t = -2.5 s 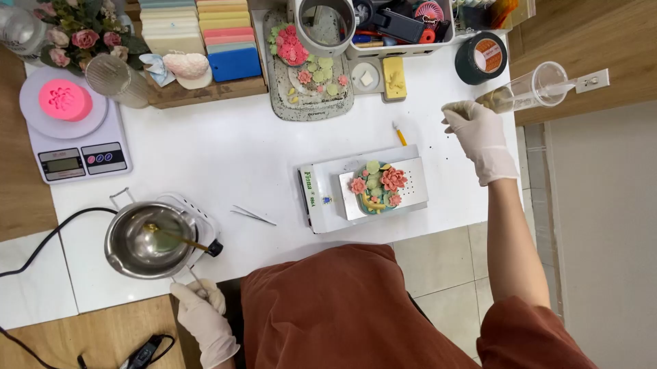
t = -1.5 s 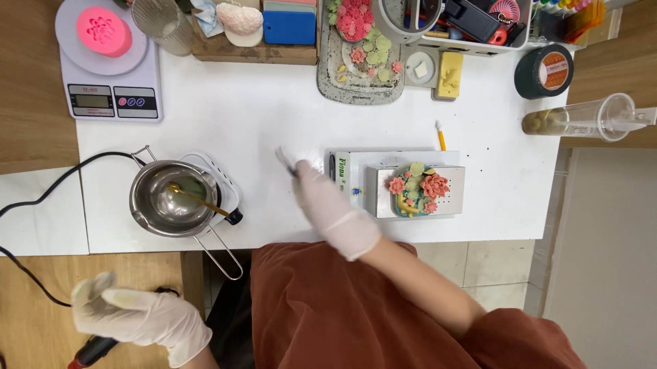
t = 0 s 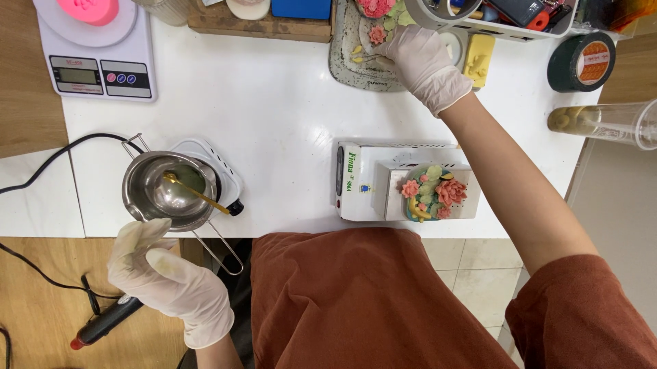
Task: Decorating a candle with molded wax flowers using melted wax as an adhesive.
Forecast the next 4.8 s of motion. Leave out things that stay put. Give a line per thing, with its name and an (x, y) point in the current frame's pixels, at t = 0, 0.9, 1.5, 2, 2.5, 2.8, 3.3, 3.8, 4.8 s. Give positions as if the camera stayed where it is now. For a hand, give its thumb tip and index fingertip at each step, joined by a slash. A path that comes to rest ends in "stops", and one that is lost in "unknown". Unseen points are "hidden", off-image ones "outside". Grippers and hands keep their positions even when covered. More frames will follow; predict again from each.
metal tweezers: (376, 56) (370, 57) (370, 57) (370, 54) (364, 53) (365, 55) (364, 55) (408, 73) (470, 128)
left hand: (150, 243)/(148, 232) (157, 239)/(155, 228) (157, 241)/(154, 230) (159, 243)/(155, 229) (164, 241)/(159, 226) (163, 240)/(163, 224) (164, 236)/(168, 221) (340, 93)/(332, 72) (371, 42)/(366, 44)
right hand: (379, 64)/(381, 50) (376, 63)/(378, 51) (377, 61)/(380, 52) (373, 62)/(375, 49) (368, 58)/(375, 49) (370, 60)/(378, 53) (369, 60)/(378, 50) (421, 79)/(423, 68) (477, 140)/(481, 140)

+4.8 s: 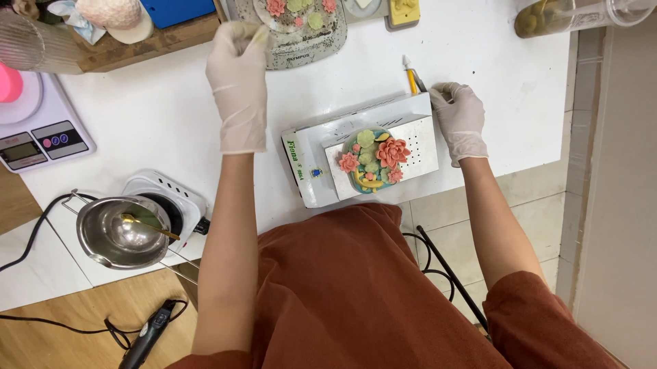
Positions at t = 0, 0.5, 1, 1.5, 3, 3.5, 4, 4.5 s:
steel melting pot with wire handle: (122, 232) (122, 232) (122, 232) (122, 232) (278, 151) (332, 147) (334, 147) (218, 146)
gold spoon: (149, 225) (149, 225) (149, 225) (149, 225) (304, 142) (367, 149) (370, 147) (413, 161)
small yellow wax piece: hidden hidden (359, 212) (419, 195) (434, 177) stops
left hand: (264, 30)/(261, 34) (298, 154)/(298, 138) (353, 218)/(355, 210) (303, 229)/(293, 202) (304, 251)/(313, 256) (330, 246)/(324, 246) (329, 243)/(325, 245) (242, 227)/(257, 234)
right hand: (432, 93)/(439, 90) (439, 136)/(439, 121) (367, 221)/(368, 205) (412, 207)/(418, 193) (328, 201)/(333, 177) (429, 181)/(411, 175) (439, 154)/(415, 156) (482, 174)/(455, 174)

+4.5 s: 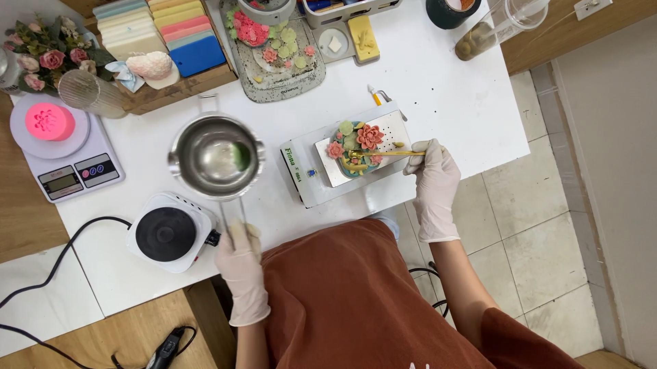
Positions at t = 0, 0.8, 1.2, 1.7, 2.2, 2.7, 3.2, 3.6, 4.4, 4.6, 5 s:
steel melting pot with wire handle: (216, 156) (149, 220) (228, 179) (167, 210) (138, 237) stops
gold spoon: (384, 154) (366, 155) (267, 194) (161, 234) stops
small yellow wax piece: (398, 145) (398, 145) (398, 145) (391, 146) (355, 151) (333, 155) (333, 157) (334, 156) (333, 158) (333, 158) hidden
left hand: (239, 220)/(254, 229) (164, 272)/(197, 276) (216, 246)/(244, 262) (184, 266)/(216, 273) (169, 283)/(202, 283) (170, 283)/(202, 283) (168, 282)/(201, 284) (168, 282)/(202, 283) (170, 280)/(201, 275) stops
right hand: (436, 142)/(417, 149) (405, 160)/(396, 163) (292, 210)/(283, 196) (391, 155)/(396, 136) (358, 159)/(362, 144) (338, 160)/(341, 145) (336, 160)/(339, 146) (335, 160)/(341, 151) (343, 193)/(358, 187) stops

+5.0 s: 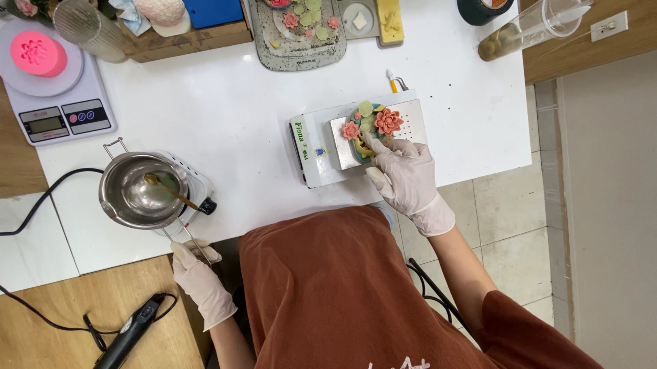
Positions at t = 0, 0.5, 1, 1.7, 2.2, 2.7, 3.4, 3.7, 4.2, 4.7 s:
left hand: (172, 244)/(204, 243) (171, 245)/(203, 244) (172, 244)/(205, 243) (171, 245)/(203, 244) (172, 244)/(203, 243) (172, 244)/(203, 243) (170, 245)/(203, 242) (170, 245)/(203, 242) (167, 236)/(202, 229) (170, 237)/(212, 244)
right hand: (365, 171)/(379, 168) (367, 169)/(379, 166) (371, 164)/(381, 164) (370, 141)/(371, 113) (371, 139)/(368, 113) (370, 137)/(367, 118) (375, 139)/(372, 115) (372, 137)/(370, 114) (452, 103)/(487, 65) (495, 119)/(486, 108)

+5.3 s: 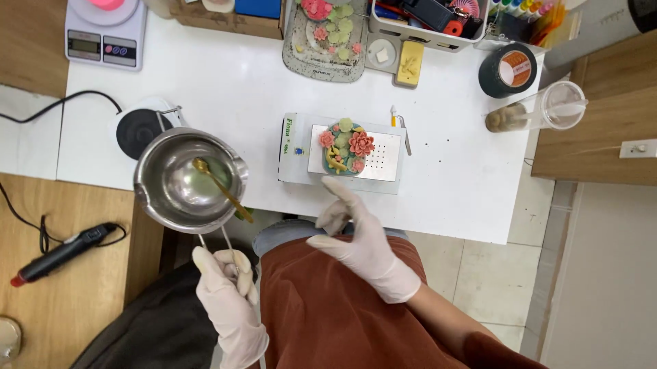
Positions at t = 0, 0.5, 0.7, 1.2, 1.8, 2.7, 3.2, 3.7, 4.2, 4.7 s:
steel melting pot with wire handle: (190, 180) (250, 234) (228, 241) (154, 187) (151, 146) (167, 171) (190, 180) (206, 194) (277, 182) (295, 173)
gold spoon: (222, 188) (222, 188) (222, 188) (222, 188) (222, 188) (222, 188) (222, 188) (222, 188) (304, 193) (330, 165)
left hand: (193, 249)/(245, 266) (269, 301)/(309, 303) (253, 298)/(296, 301) (183, 240)/(226, 252) (169, 203)/(213, 219) (186, 225)/(231, 235) (209, 238)/(252, 248) (225, 253)/(266, 260) (297, 245)/(315, 265) (315, 239)/(321, 260)
right hand: (314, 238)/(327, 184) (298, 269)/(305, 202) (306, 277)/(318, 195) (309, 178)/(377, 130) (324, 174)/(378, 123) (341, 172)/(380, 103) (351, 173)/(352, 93) (353, 184)/(348, 99) (320, 231)/(327, 188) (376, 172)/(360, 166)

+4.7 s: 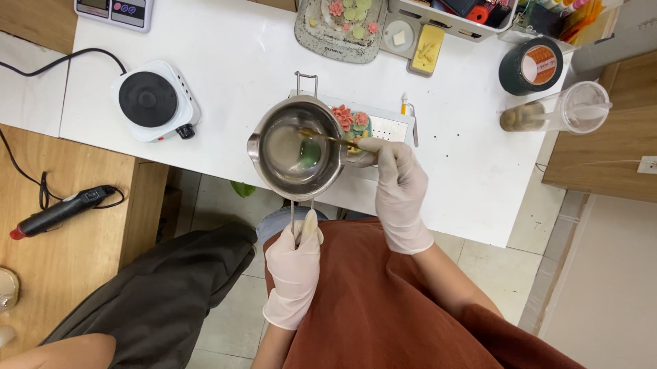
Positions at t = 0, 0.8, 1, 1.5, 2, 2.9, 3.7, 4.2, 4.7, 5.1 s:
steel melting pot with wire handle: (300, 148) (299, 121) (294, 117) (286, 114) (282, 114) (281, 120) (252, 125) (253, 125) (255, 125) (259, 123)
gold spoon: (334, 139) (339, 109) (344, 102) (333, 101) (322, 101) (325, 105) (374, 108) (370, 106) (348, 103) (346, 98)
left hand: (313, 217)/(317, 239) (306, 193)/(303, 209) (300, 188)/(302, 206) (295, 186)/(297, 208) (293, 183)/(296, 206) (290, 188)/(294, 212) (270, 188)/(277, 212) stops
right hand: (381, 152)/(366, 145) (400, 107)/(383, 114) (408, 101)/(390, 107) (402, 95)/(383, 104) (393, 93)/(375, 103) (396, 100)/(378, 108) (437, 104)/(419, 112) (430, 106)/(417, 110) (403, 116)/(395, 122) (416, 111)/(404, 117)

